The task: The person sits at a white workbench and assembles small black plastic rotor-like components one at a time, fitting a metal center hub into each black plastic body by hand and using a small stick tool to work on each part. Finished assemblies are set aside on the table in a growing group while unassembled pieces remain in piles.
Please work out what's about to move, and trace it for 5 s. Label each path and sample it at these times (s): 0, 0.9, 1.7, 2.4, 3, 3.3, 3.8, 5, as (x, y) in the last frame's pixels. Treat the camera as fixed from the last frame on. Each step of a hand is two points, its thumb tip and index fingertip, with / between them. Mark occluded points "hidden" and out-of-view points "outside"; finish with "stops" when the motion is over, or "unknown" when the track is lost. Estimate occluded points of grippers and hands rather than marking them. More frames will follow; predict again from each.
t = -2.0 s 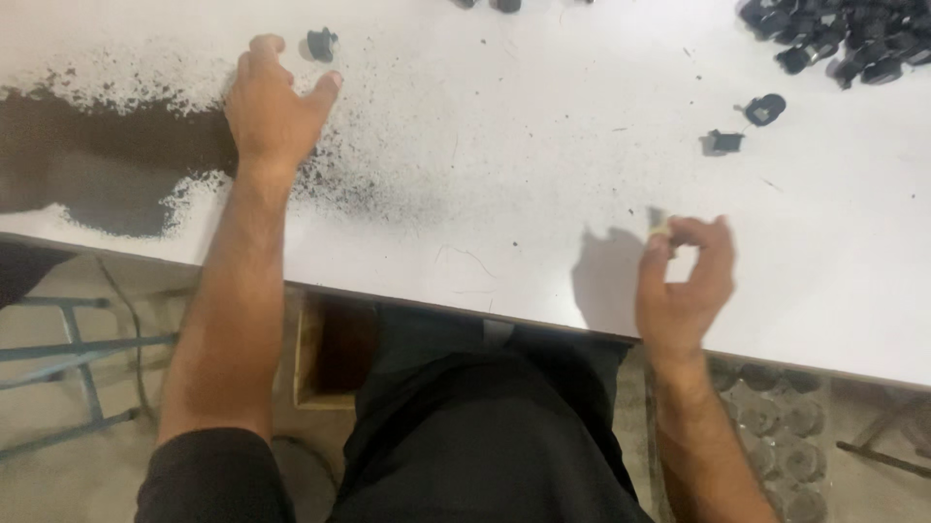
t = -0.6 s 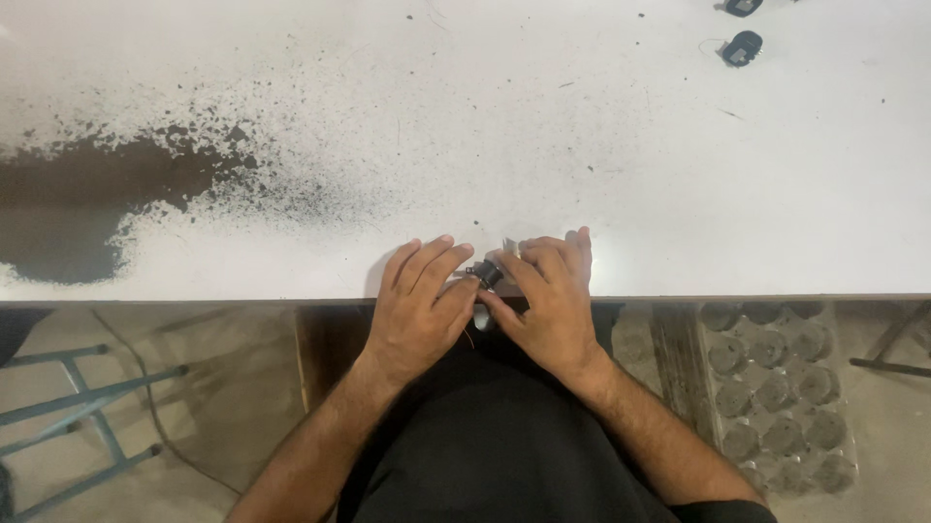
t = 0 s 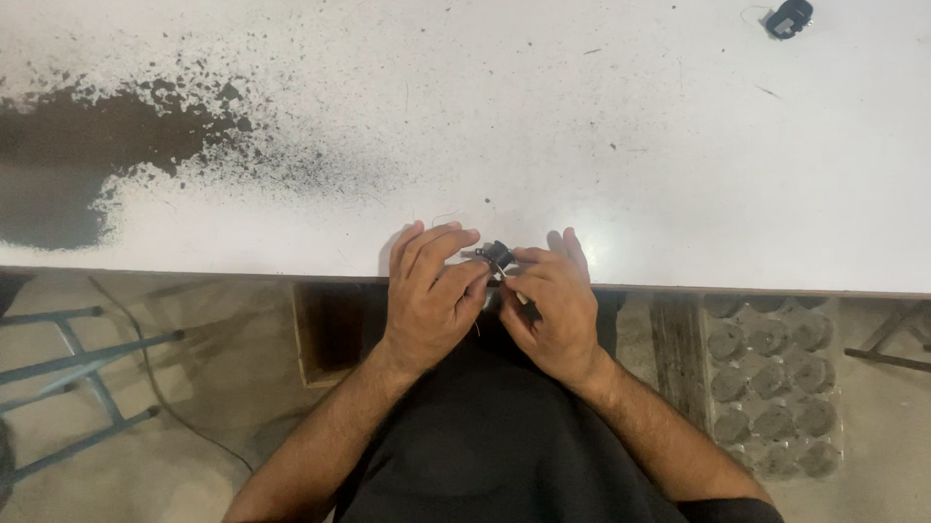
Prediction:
small blade tool with taped handle: (502, 276) (503, 281) (525, 227) (522, 231) (517, 291) (517, 288) (728, 143) (521, 237)
black plastic rotor part: (495, 257) (493, 256) (494, 251) (497, 260) (506, 256) (505, 258) (760, 0) hidden
black plastic rotor part: hidden (161, 22) (161, 22) (161, 22) (161, 22) (161, 22) (161, 22) (500, 253)
left hand: (483, 273)/(481, 267) (482, 273)/(479, 271) (469, 259)/(473, 239) (482, 260)/(479, 250) (486, 269)/(476, 265) (487, 270)/(478, 267) (207, 71)/(156, 30) (479, 263)/(486, 247)
right hand: (507, 288)/(513, 282) (504, 292)/(509, 294) (504, 271)/(512, 239) (502, 284)/(509, 251) (510, 295)/(521, 284) (513, 294)/(520, 285) (722, 161)/(738, 157) (494, 273)/(515, 249)

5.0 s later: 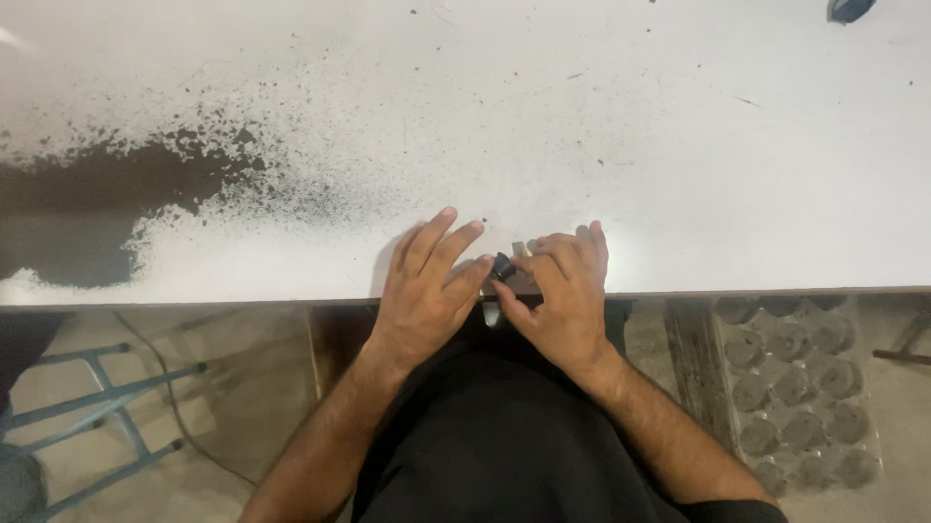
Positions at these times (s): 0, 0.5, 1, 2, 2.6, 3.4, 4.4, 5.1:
small blade tool with taped handle: (521, 251) (521, 296) (518, 295) (511, 295) (499, 290) (521, 242) (522, 300) (675, 171)
black plastic rotor part: (502, 267) (499, 268) (501, 263) (497, 270) (495, 270) (499, 267) (511, 272) (638, 126)
left hand: (482, 278)/(487, 262) (486, 286)/(482, 275) (486, 285)/(486, 282) (482, 286)/(480, 279) (480, 285)/(485, 276) (472, 272)/(471, 263) (491, 283)/(484, 279) (338, 155)/(316, 129)
right hand: (497, 287)/(516, 262) (517, 297)/(521, 289) (512, 297)/(517, 288) (507, 298)/(515, 292) (506, 299)/(504, 295) (497, 285)/(511, 252) (518, 307)/(525, 295) (656, 177)/(664, 173)

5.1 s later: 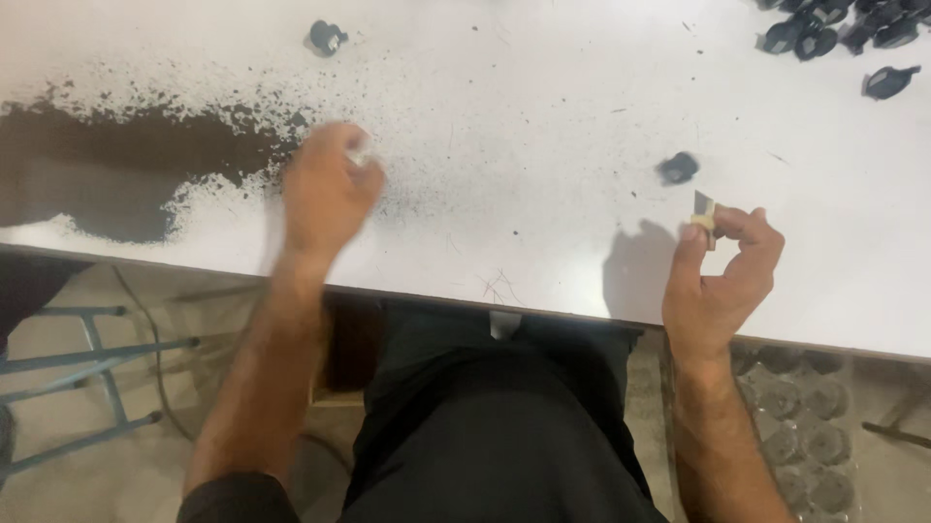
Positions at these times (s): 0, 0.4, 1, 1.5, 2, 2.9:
small blade tool with taped handle: (704, 216) (630, 227) (512, 296) (537, 270) (535, 258) (525, 324)
black plastic rotor part: (326, 38) (337, 36) (404, 234) (507, 286) (516, 281) (507, 289)
left hand: (382, 154)/(366, 126) (343, 49)/(340, 16) (415, 250)/(413, 233) (495, 300)/(502, 259) (496, 296)/(504, 283) (493, 304)/(491, 298)
right hand: (684, 219)/(693, 216) (636, 250)/(635, 237) (520, 317)/(504, 315) (517, 308)/(529, 282) (511, 304)/(528, 271) (514, 325)/(523, 315)

